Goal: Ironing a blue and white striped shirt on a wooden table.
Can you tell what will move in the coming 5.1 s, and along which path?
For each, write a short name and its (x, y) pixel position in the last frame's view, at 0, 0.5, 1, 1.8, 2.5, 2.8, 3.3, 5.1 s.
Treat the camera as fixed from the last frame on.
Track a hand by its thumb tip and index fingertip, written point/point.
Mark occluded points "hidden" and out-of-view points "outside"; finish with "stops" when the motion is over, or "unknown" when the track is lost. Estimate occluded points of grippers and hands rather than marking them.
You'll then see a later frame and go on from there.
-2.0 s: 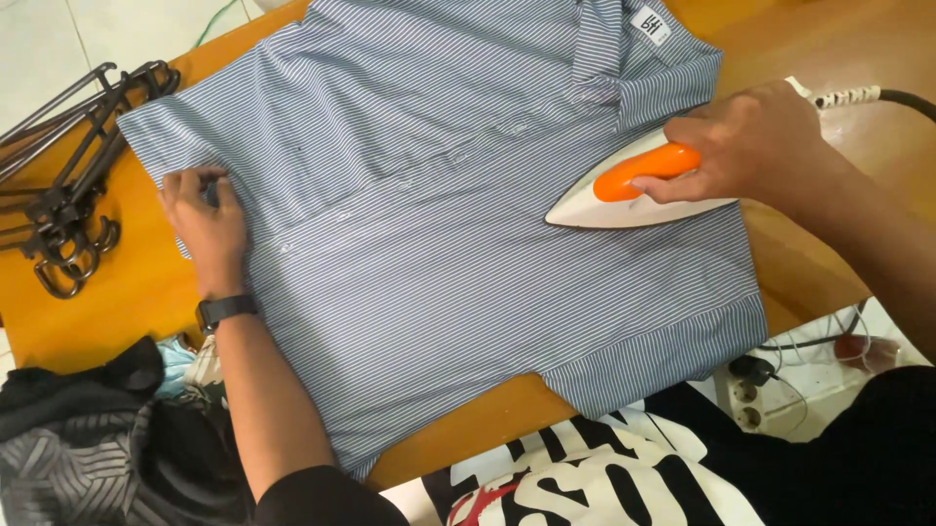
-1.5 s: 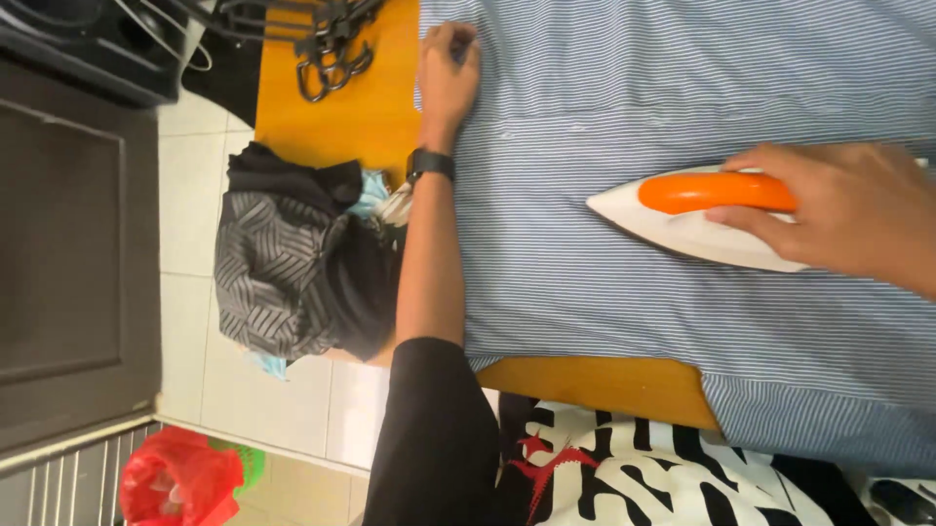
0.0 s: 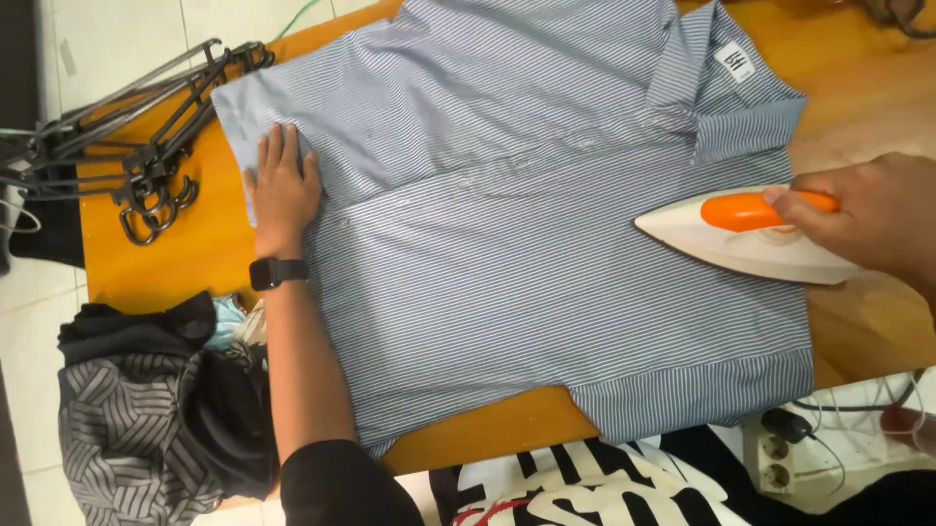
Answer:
white iron with orange handle: (768, 234) (758, 231) (758, 225) (915, 220) (694, 148) (518, 105) (387, 147) (463, 77)
left hand: (310, 157)/(291, 128) outside outside (731, 300)/(746, 224) (389, 152)/(408, 142) (306, 152)/(273, 129) (281, 159)/(250, 138) (287, 158)/(256, 137)
right hand: (776, 196)/(810, 222) (758, 216)/(795, 231) (756, 219)/(802, 239) (921, 191)/(916, 244) (686, 79)/(747, 122) (458, 68)/(535, 91) (333, 136)/(381, 112) (402, 38)/(454, 27)

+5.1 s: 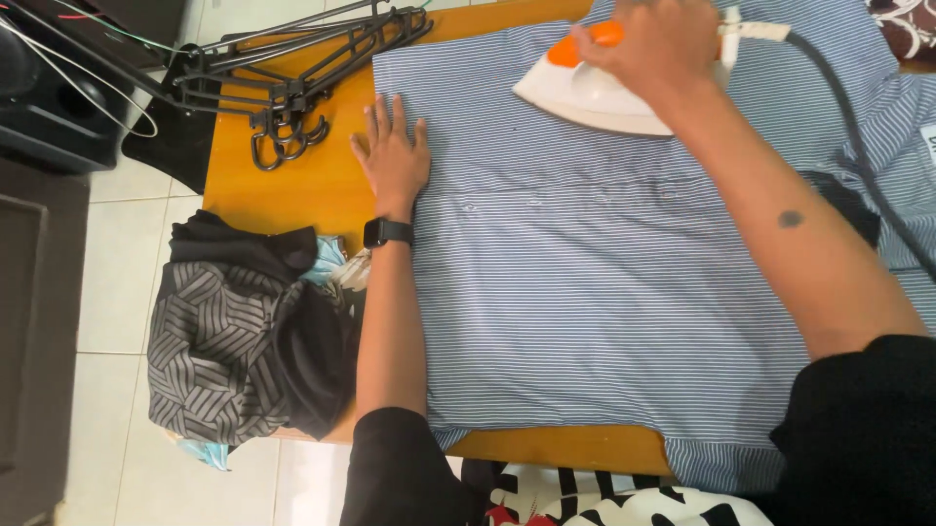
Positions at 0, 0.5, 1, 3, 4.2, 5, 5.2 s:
white iron with orange handle: (622, 80) (625, 71) (629, 61) hidden (797, 77) stops
left hand: (423, 121)/(396, 95) (421, 123)/(396, 99) (422, 122)/(396, 97) (411, 125)/(386, 99) (417, 123)/(397, 92) (437, 116)/(413, 87) (437, 118)/(414, 88)

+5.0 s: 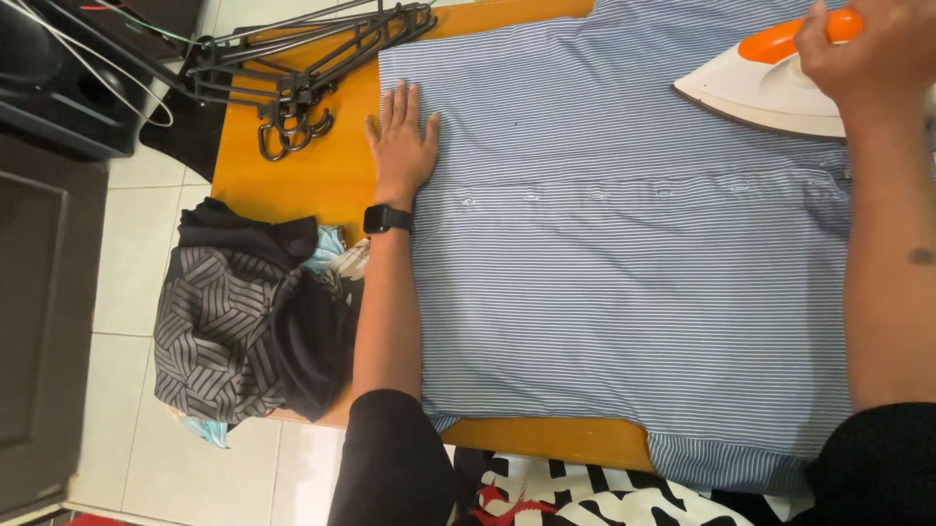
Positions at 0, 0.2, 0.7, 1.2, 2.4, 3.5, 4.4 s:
white iron with orange handle: (797, 76) (796, 82) (718, 81) (485, 117) (765, 68) (753, 71) hidden
left hand: (436, 114)/(414, 85) (436, 116)/(415, 87) (433, 116)/(412, 86) (383, 126)/(394, 91) (407, 125)/(407, 98) stops
right hand: (816, 6)/(850, 29) (822, 6)/(860, 25) (731, 19)/(768, 45) (441, 69)/(475, 70) outside/(802, 24) outside/(824, 31) unknown

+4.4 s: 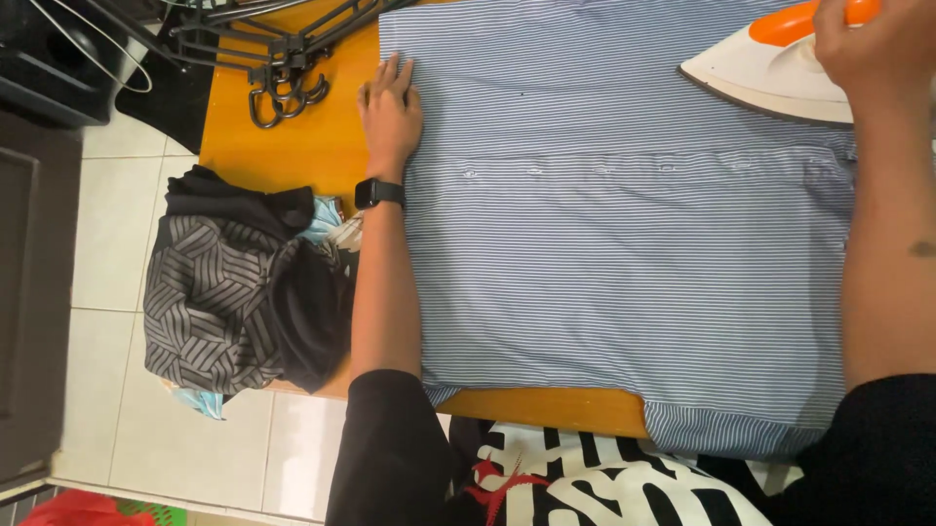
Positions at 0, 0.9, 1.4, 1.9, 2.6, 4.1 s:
white iron with orange handle: hidden (524, 81) (626, 74) (795, 72) (482, 105) (789, 84)
left hand: (413, 90)/(411, 60) (401, 93)/(407, 58) (400, 97)/(407, 62) (399, 98)/(409, 65) (370, 99)/(378, 62) (406, 118)/(398, 119)

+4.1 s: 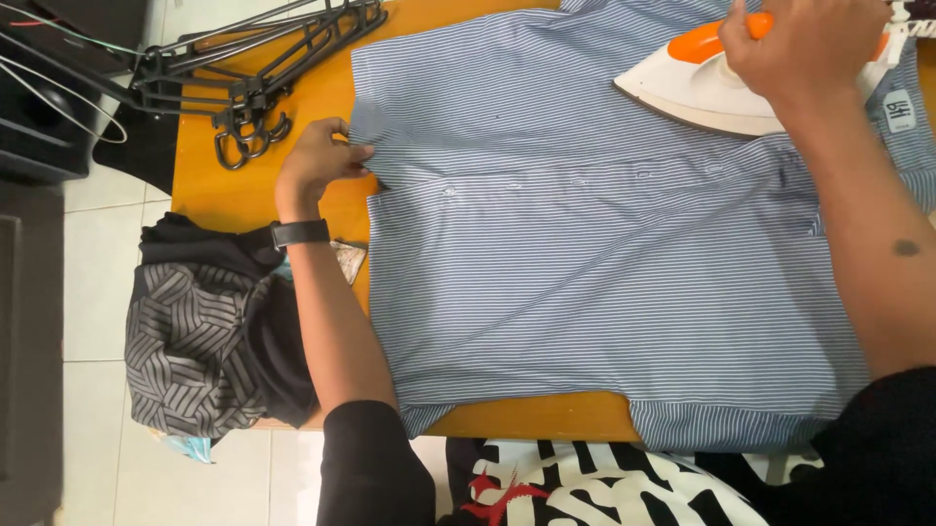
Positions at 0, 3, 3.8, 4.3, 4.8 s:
white iron with orange handle: (734, 76) hidden (612, 81) (523, 106) (523, 90)
blue and white striped shirt: (622, 205) (596, 198) stops
left hand: (369, 144)/(361, 147) (402, 105)/(380, 78) (388, 99)/(365, 70) (382, 102)/(365, 74) (380, 102)/(362, 73)

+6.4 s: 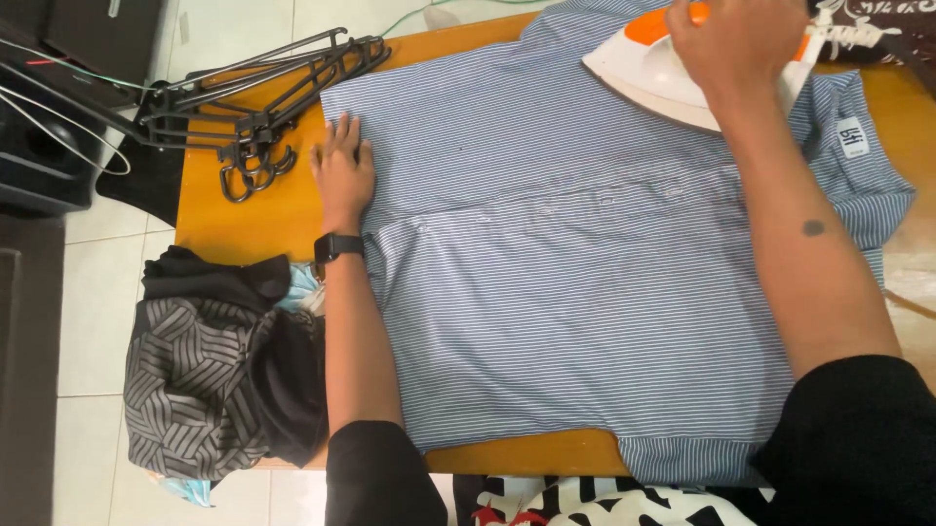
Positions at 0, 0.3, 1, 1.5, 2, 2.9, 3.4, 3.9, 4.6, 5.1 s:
white iron with orange handle: (690, 66) (681, 85) (461, 152) (611, 118) (678, 277) (746, 255) (545, 285) (618, 282) (797, 266) (549, 304)
left hand: (368, 145)/(359, 120) (366, 144)/(359, 119) (355, 143)/(359, 122) (361, 147)/(363, 126) (355, 148)/(358, 129) (357, 163)/(348, 143) (369, 264)/(341, 281) (345, 255)/(333, 259) (358, 252)/(348, 262) (424, 168)/(410, 141)
right hand: outside/(712, 13) (679, 20)/(709, 44) (416, 115)/(450, 112) (585, 66)/(621, 80) (666, 228)/(706, 243) (747, 205)/(791, 229) (521, 291)/(543, 257) (604, 246)/(657, 267) (834, 205)/(867, 249) (537, 315)/(530, 276)

